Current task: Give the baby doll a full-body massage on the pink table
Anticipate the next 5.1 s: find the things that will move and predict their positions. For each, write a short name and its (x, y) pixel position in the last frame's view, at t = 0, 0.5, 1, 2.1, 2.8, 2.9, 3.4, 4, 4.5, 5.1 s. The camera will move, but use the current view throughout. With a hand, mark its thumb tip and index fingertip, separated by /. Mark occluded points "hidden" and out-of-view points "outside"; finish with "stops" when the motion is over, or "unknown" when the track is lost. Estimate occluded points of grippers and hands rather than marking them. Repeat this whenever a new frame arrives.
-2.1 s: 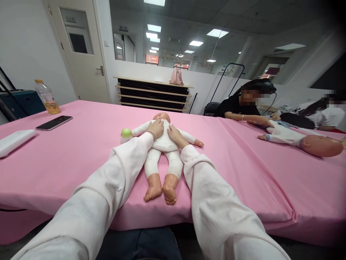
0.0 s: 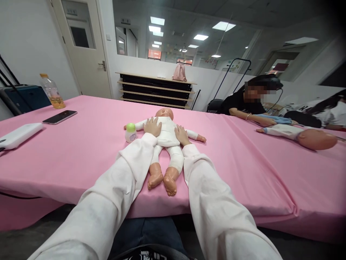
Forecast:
left hand: (161, 122)/(158, 117) (146, 121)/(144, 116) (151, 125)/(152, 121) (140, 130)/(139, 122) (158, 140)/(156, 130) unknown
right hand: (176, 128)/(176, 125) (187, 131)/(189, 127) (180, 131)/(178, 127) (188, 138)/(192, 130) (168, 149)/(172, 135) (166, 155)/(166, 141) (167, 160)/(160, 162) (167, 147)/(163, 149) (167, 149)/(163, 150) (172, 140)/(172, 130)

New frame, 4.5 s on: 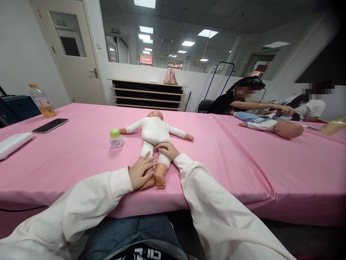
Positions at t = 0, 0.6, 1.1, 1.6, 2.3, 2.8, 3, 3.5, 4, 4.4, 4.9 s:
left hand: (153, 171)/(159, 164) (156, 137)/(155, 124) (151, 143)/(154, 133) (150, 142)/(153, 137) (151, 141)/(144, 130) (150, 143)/(148, 132) (150, 143)/(148, 132) (150, 148)/(148, 134) (143, 140)/(142, 129) (147, 143)/(152, 142) (150, 149)/(155, 151)
right hand: (157, 149)/(154, 150) (162, 140)/(161, 131) (156, 152)/(152, 146) (160, 142)/(157, 139) (159, 141)/(165, 130) (158, 143)/(164, 131) (159, 144)/(164, 131) (156, 152)/(157, 136) (154, 156)/(152, 156) stops

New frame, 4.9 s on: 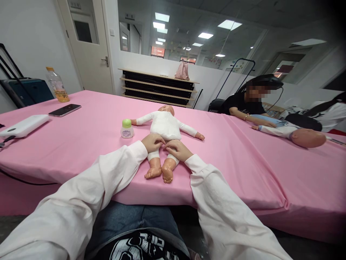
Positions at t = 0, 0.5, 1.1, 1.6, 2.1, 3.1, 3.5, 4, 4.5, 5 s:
left hand: (161, 143)/(166, 145) (161, 144)/(167, 146) (161, 144)/(166, 146) (161, 144)/(166, 146) (161, 144)/(166, 146) (165, 144)/(167, 145) (162, 140)/(164, 141) (163, 138)/(164, 137) (160, 138)/(163, 139) (162, 151)/(165, 151)
right hand: (165, 148)/(162, 150) (166, 148)/(162, 150) (166, 148)/(162, 149) (166, 148)/(162, 148) (165, 148)/(162, 148) (166, 145)/(163, 147) (167, 146)/(163, 145) (169, 143)/(166, 143) (169, 144)/(166, 145) (164, 152)/(163, 154)

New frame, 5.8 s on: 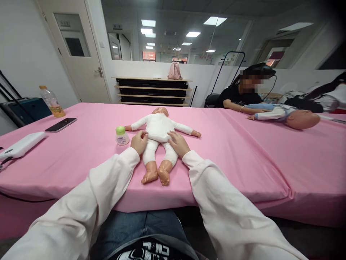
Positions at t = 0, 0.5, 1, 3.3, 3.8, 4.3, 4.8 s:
left hand: (146, 137)/(149, 135) (161, 121)/(162, 119) (159, 123)/(159, 125) (160, 125)/(161, 126) (162, 118)/(163, 121) (158, 126)/(158, 129) (160, 124)/(162, 121)
right hand: (169, 139)/(166, 134) (164, 125)/(164, 122) (164, 125)/(163, 126) (171, 130)/(168, 130) (169, 123)/(167, 125) (164, 128)/(162, 129) (166, 123)/(163, 121)

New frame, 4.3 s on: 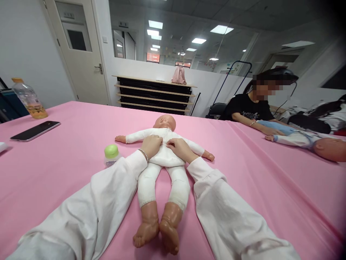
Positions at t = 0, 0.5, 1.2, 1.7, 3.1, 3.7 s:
left hand: (161, 142)/(160, 145) (164, 140)/(166, 136) (162, 140)/(161, 143) (160, 149)/(160, 152) (148, 158)/(149, 147) (149, 158)/(149, 147)
right hand: (168, 145)/(166, 147) (171, 139)/(167, 136) (171, 141)/(169, 144) (174, 148)/(172, 151) (178, 156)/(176, 149) (178, 156)/(177, 149)

